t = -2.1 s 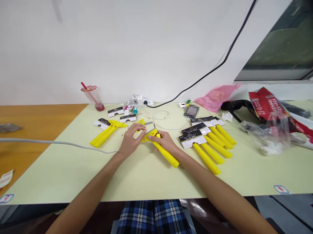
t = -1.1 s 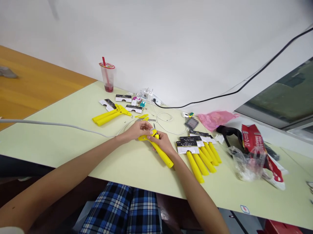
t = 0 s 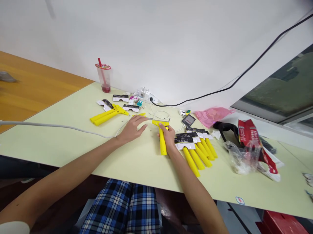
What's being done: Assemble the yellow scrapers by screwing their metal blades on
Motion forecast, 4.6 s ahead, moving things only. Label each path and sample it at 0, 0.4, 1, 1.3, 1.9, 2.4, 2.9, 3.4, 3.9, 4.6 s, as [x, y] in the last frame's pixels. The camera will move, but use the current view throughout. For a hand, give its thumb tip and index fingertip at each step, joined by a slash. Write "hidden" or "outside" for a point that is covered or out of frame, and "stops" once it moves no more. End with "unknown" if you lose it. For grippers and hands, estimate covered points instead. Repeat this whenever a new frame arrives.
yellow scraper: [162, 136] [163, 137] [168, 134] [167, 135] [160, 140] [154, 133] [132, 112] [125, 111] [133, 121] [134, 122]
green and yellow screwdriver: [162, 130] [169, 127] [175, 125] [174, 125] [166, 127] [173, 126] [159, 127] [161, 127] [156, 129] [154, 125]
left hand: [147, 125]/[150, 120] [165, 135]/[164, 123] [178, 128]/[174, 120] [174, 132]/[170, 121] [166, 138]/[159, 127] [159, 129]/[151, 122] [138, 109]/[134, 103] [128, 106]/[124, 99] [138, 117]/[138, 108] [139, 118]/[138, 110]
right hand: [159, 122]/[162, 127] [163, 121]/[164, 126] [171, 122]/[169, 125] [170, 121]/[165, 120] [161, 125]/[158, 123] [169, 123]/[167, 121] [157, 127]/[156, 120] [157, 125]/[158, 125] [150, 130]/[151, 130] [152, 126]/[152, 127]

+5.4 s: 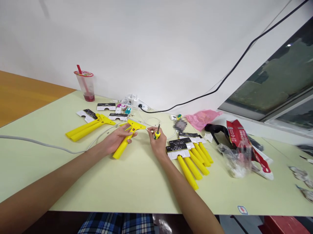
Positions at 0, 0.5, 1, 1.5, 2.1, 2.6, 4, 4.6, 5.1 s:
left hand: [133, 133]/[132, 124] [135, 136]/[136, 125] [137, 138]/[137, 128] stops
right hand: [150, 129]/[149, 131] [149, 130]/[150, 131] [146, 131]/[147, 133] [146, 132]/[147, 132] [148, 130]/[149, 130] [145, 132]/[148, 132] [144, 131]/[152, 134] [144, 132]/[152, 134] [146, 130]/[152, 134]

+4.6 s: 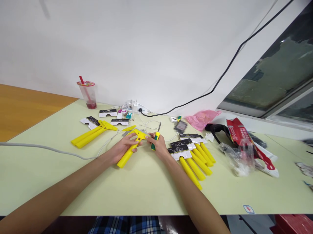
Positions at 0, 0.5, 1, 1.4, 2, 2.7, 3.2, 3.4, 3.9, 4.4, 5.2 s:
green and yellow screwdriver: [156, 137] [156, 137] [156, 137] [159, 135] [161, 133] [165, 129] [161, 131] [161, 131] [159, 132] stops
left hand: [139, 142]/[140, 133] [139, 141]/[138, 133] [140, 142]/[139, 133] [138, 141]/[137, 133] [136, 138]/[131, 131] [141, 146]/[144, 138] [141, 146]/[145, 139] [142, 146]/[145, 139] [142, 146]/[144, 139] stops
right hand: [145, 136]/[153, 137] [147, 134]/[154, 137] [145, 136]/[153, 137] [153, 130]/[155, 133] unknown

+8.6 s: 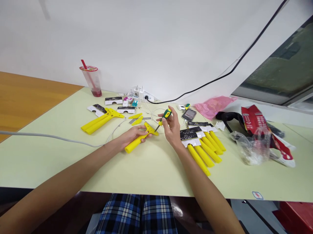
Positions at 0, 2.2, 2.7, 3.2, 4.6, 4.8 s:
green and yellow screwdriver: [165, 116] [129, 131] [123, 128] [140, 121] [148, 115] [160, 115]
right hand: [163, 119]/[168, 107] [129, 134]/[126, 134] [123, 131]/[120, 129] [138, 120]/[143, 117] [145, 113]/[150, 112] [160, 112]/[166, 112]

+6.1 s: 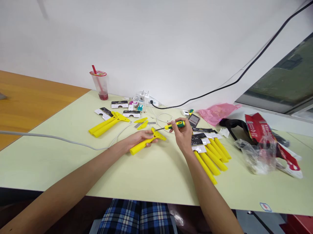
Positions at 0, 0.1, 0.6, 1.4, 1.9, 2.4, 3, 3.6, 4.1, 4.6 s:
green and yellow screwdriver: [173, 125] [173, 125] [174, 125] [172, 125] [174, 124] [173, 124] [196, 122] [195, 123] [200, 114] [165, 112]
left hand: [155, 137]/[157, 133] [155, 137]/[157, 133] [155, 139]/[155, 133] [155, 139]/[154, 133] [155, 139]/[155, 133] [156, 138]/[153, 132] [153, 134]/[154, 127] [153, 134]/[153, 127] [152, 133]/[151, 126] [154, 134]/[152, 130]
right hand: [173, 121]/[176, 122] [172, 121]/[175, 122] [172, 121]/[176, 119] [169, 124]/[174, 114] [171, 123]/[180, 118] [172, 123]/[178, 115] [196, 125]/[194, 121] [196, 127]/[193, 124] [197, 116]/[195, 114] [177, 91]/[166, 110]

